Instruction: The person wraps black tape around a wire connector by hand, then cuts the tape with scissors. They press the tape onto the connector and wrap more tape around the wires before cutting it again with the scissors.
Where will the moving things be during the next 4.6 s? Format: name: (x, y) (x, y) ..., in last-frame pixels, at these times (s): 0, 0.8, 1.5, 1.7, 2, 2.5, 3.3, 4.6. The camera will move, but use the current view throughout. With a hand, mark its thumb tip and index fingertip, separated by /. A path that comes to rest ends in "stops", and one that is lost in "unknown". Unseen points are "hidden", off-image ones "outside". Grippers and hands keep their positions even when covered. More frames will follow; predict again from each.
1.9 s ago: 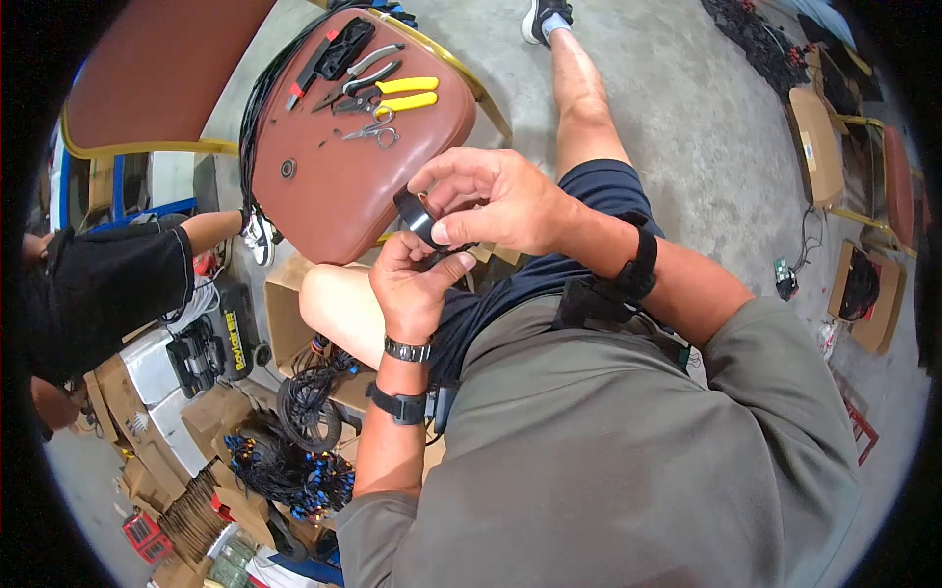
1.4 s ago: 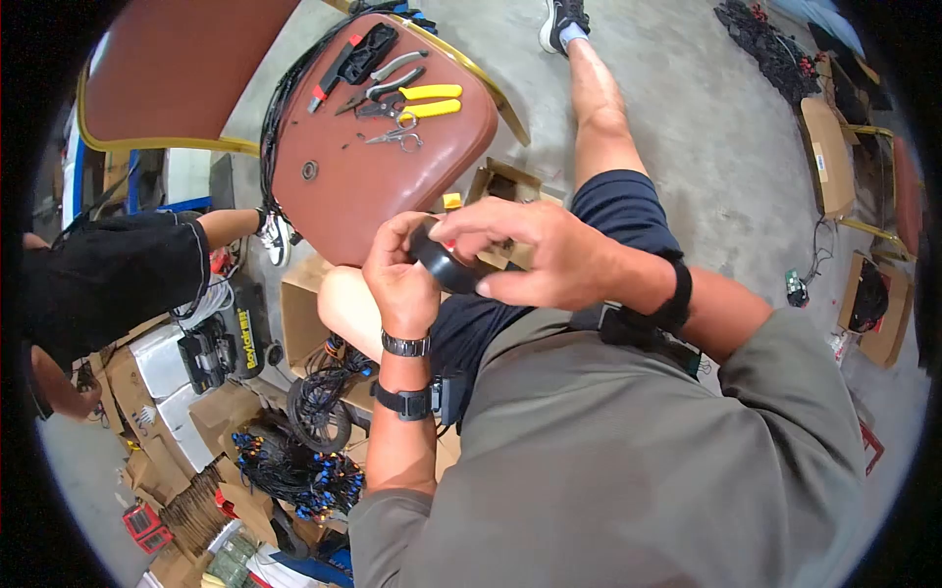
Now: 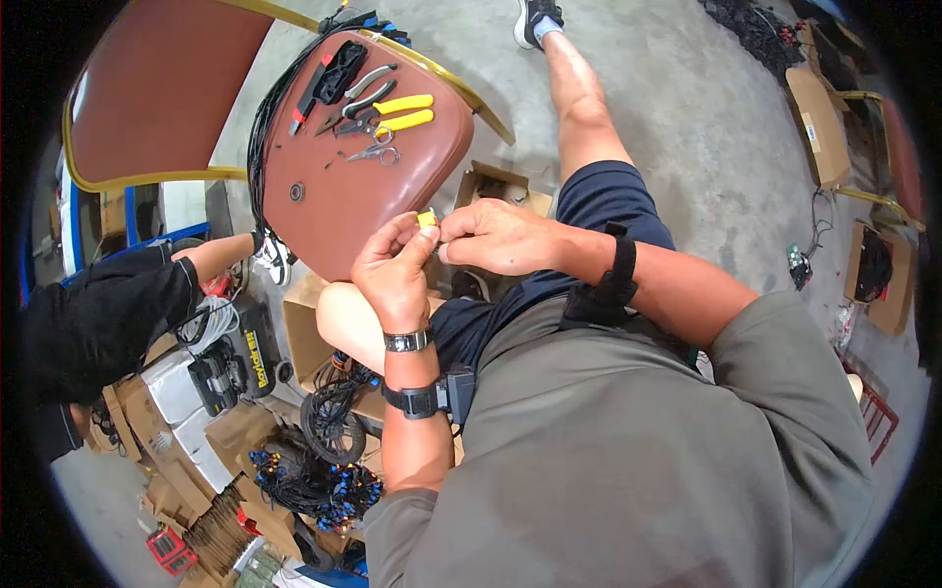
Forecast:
cable with yellow connector: (427, 220) (437, 232) (442, 226) (436, 222) (425, 227) (316, 284) (443, 282) (494, 256)
left hand: (430, 230)/(414, 213) (428, 242)/(418, 222) (436, 266)/(429, 229) (433, 261)/(420, 228) (419, 259)/(403, 232) (307, 330)/(279, 324) (430, 326)/(416, 298) (479, 288)/(464, 276)
right hand: (447, 256)/(458, 258) (440, 263)/(436, 275) (446, 250)/(422, 244) (445, 248)/(424, 245) (433, 259)/(417, 251) (332, 315)/(303, 276) (460, 307)/(440, 283) (448, 239)/(425, 211)

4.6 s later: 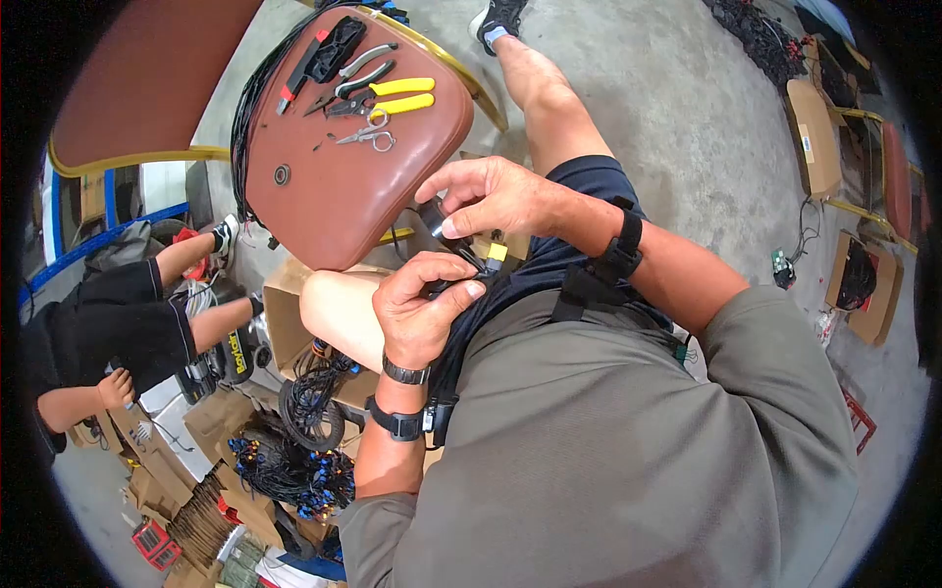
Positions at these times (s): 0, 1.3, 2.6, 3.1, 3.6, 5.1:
black tape roll: (434, 218) (439, 260) (474, 268) (468, 244) (463, 226) (445, 244)
cable with yellow connector: (496, 254) (373, 194) (434, 205) (447, 202) (456, 208) hidden
left hand: (479, 287)/(465, 274) (396, 250)/(365, 205) (422, 244)/(403, 212) (429, 250)/(412, 199) (436, 257)/(427, 212) (457, 264)/(437, 247)
right hand: (448, 234)/(422, 202) (485, 284)/(427, 203) (439, 244)/(432, 251) (448, 238)/(426, 194) (465, 203)/(448, 187) (469, 242)/(427, 218)

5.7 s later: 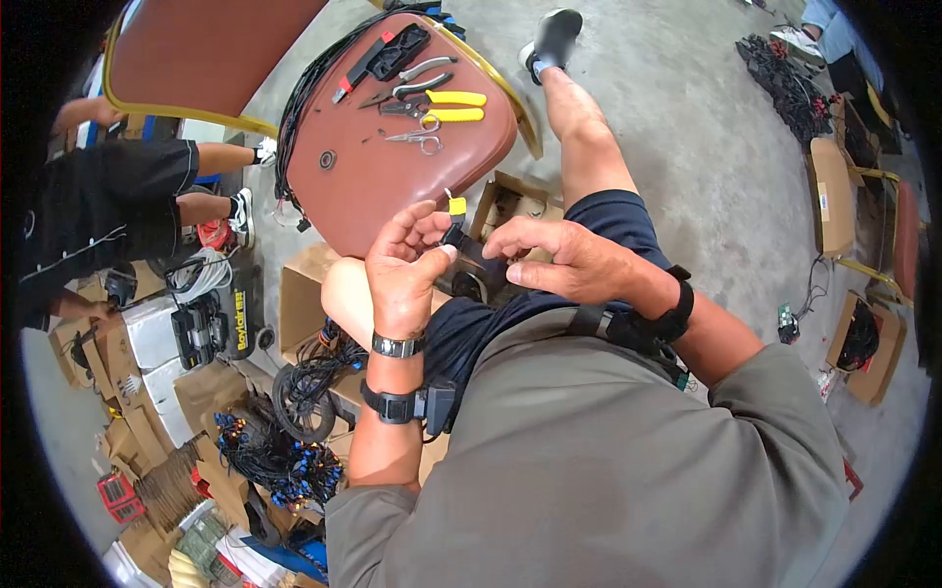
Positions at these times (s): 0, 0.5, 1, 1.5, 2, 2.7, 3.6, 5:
black tape roll: (480, 269) (493, 270) (504, 271) (477, 266) (447, 261) (414, 218) (379, 180) (351, 167)
cable with yellow connector: (456, 209) (477, 217) (480, 219) (468, 234) (434, 226) (369, 175) (355, 145) (321, 145)
left hand: (449, 251)/(430, 204) (469, 258)/(453, 210) (463, 253)/(458, 220) (467, 265)/(454, 233) (438, 254)/(417, 221) (366, 190)/(362, 169) (353, 155)/(353, 141) (336, 173)/(313, 146)
right hand: (515, 273)/(490, 246) (484, 251)/(480, 244) (480, 249)/(460, 247) (476, 260)/(474, 257) (449, 287)/(422, 231) (381, 206)/(384, 211) (361, 189)/(367, 180) (429, 113)/(426, 106)

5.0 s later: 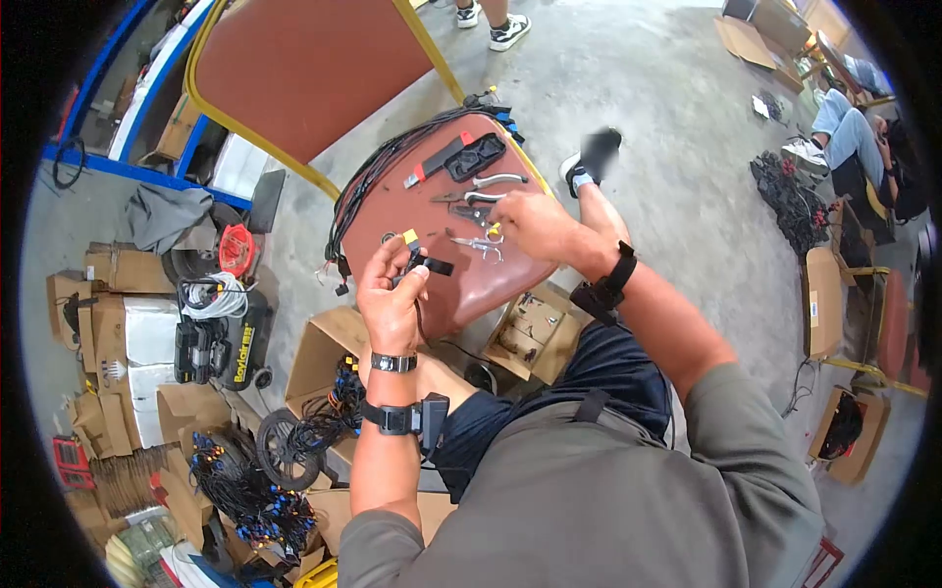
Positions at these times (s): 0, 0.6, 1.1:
small silver scissors: (480, 244) (476, 241) (455, 246)
right hand: (503, 230)/(499, 222) (499, 246)/(492, 236) (482, 255)/(467, 237)

